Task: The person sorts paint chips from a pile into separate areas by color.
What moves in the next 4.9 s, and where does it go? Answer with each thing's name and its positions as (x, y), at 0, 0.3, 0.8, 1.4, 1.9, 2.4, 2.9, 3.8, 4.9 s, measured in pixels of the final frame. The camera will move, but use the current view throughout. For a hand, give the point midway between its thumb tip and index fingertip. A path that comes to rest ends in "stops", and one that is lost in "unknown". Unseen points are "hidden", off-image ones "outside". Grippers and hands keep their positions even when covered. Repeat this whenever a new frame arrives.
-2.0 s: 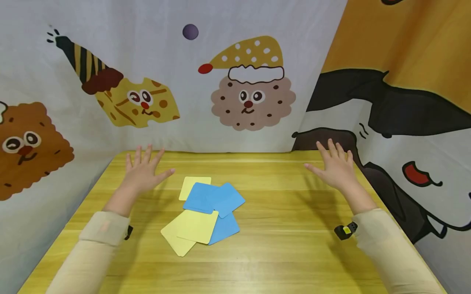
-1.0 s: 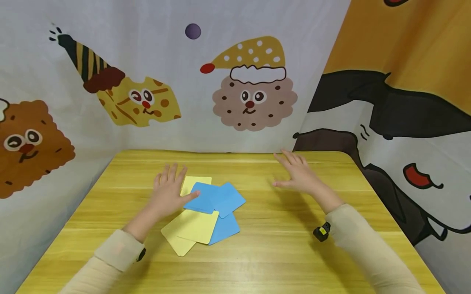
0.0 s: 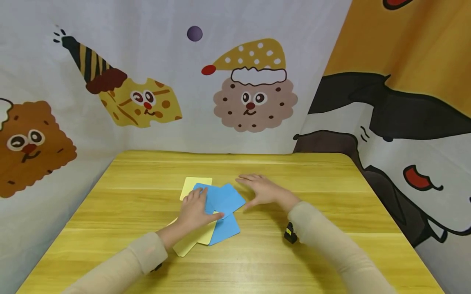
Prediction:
blue paint chip: (229, 200) (229, 200) (228, 200) (227, 201) (228, 201) (228, 204) (229, 207) (231, 209) (263, 208)
left hand: (216, 202) (219, 204) (220, 205) (222, 205) (222, 205) (222, 208) (223, 209) (225, 212) (256, 209)

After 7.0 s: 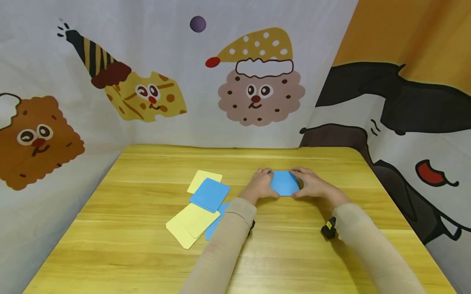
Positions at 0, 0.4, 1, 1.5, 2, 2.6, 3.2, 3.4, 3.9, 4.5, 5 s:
blue paint chip: (210, 195) (210, 195) (210, 195) (210, 195) (210, 195) (210, 195) (210, 195) (210, 195) (210, 195) (212, 194) (220, 195)
left hand: (279, 184) (279, 184) (279, 184) (275, 189) (256, 193) (221, 192) (203, 191) (204, 192) (207, 192) (209, 193) (214, 195)
right hand: (292, 183) (291, 183) (294, 181) (287, 184) (270, 190) (244, 195) (226, 197) (222, 198) (218, 197) (220, 196) (229, 197)

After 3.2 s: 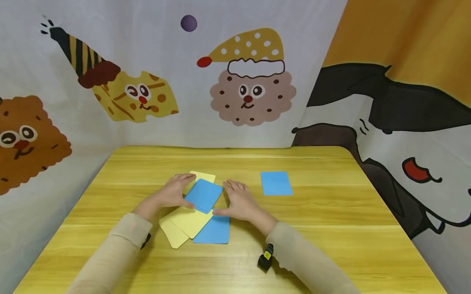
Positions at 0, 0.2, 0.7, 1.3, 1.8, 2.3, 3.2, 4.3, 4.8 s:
blue paint chip: (204, 196) (204, 196) (203, 195) (204, 195) (212, 196) (228, 202) (263, 201) (278, 183) (277, 182)
left hand: (196, 192) (197, 193) (200, 193) (202, 194) (207, 195) (221, 201) (256, 201) (272, 184) (271, 183)
right hand: (219, 197) (215, 198) (211, 198) (213, 196) (222, 197) (238, 202) (274, 201) (288, 184) (286, 182)

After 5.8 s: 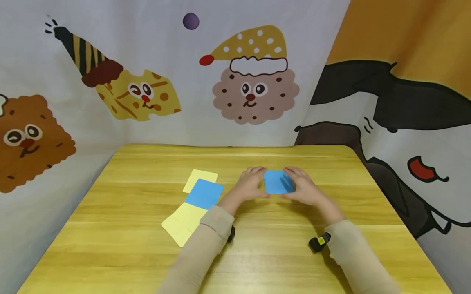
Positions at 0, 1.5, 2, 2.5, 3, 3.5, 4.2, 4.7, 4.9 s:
blue paint chip: (205, 194) (205, 194) (205, 194) (205, 194) (206, 194) (207, 194) (224, 201) (247, 203) (255, 202)
left hand: (271, 182) (207, 195) (199, 193) (202, 192) (204, 193) (205, 192) (218, 200) (240, 203) (248, 202)
right hand: (283, 182) (234, 195) (217, 197) (212, 197) (214, 197) (215, 196) (235, 202) (258, 204) (266, 203)

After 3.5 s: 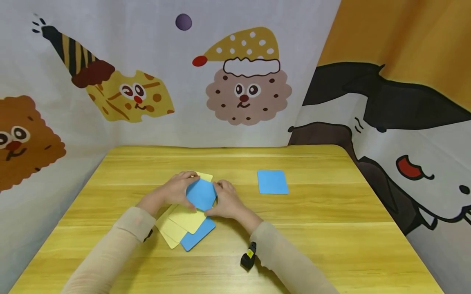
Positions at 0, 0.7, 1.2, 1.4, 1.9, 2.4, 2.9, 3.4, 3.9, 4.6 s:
blue paint chip: (201, 195) (218, 202) (242, 203) (250, 202) (266, 193) (272, 185) stops
left hand: (199, 193) (213, 200) (235, 203) (243, 202) (259, 193) (266, 186) (268, 182) (268, 183) stops
right hand: (210, 197) (229, 203) (252, 204) (260, 203) (276, 193) (282, 186) (284, 182) (283, 182) (283, 183) (279, 187)

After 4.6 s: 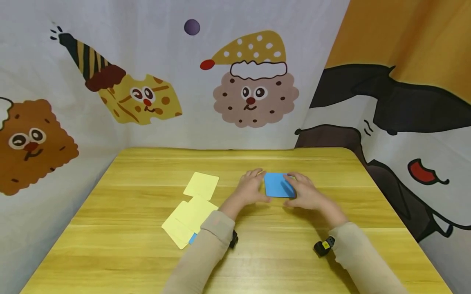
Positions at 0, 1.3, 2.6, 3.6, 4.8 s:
yellow paint chip: (197, 214) (197, 214) (195, 213) (193, 214) (222, 213)
left hand: (271, 186) (215, 201) (189, 221) (190, 221) (216, 220)
right hand: (285, 189) (232, 203) (203, 208) (204, 210) (232, 210)

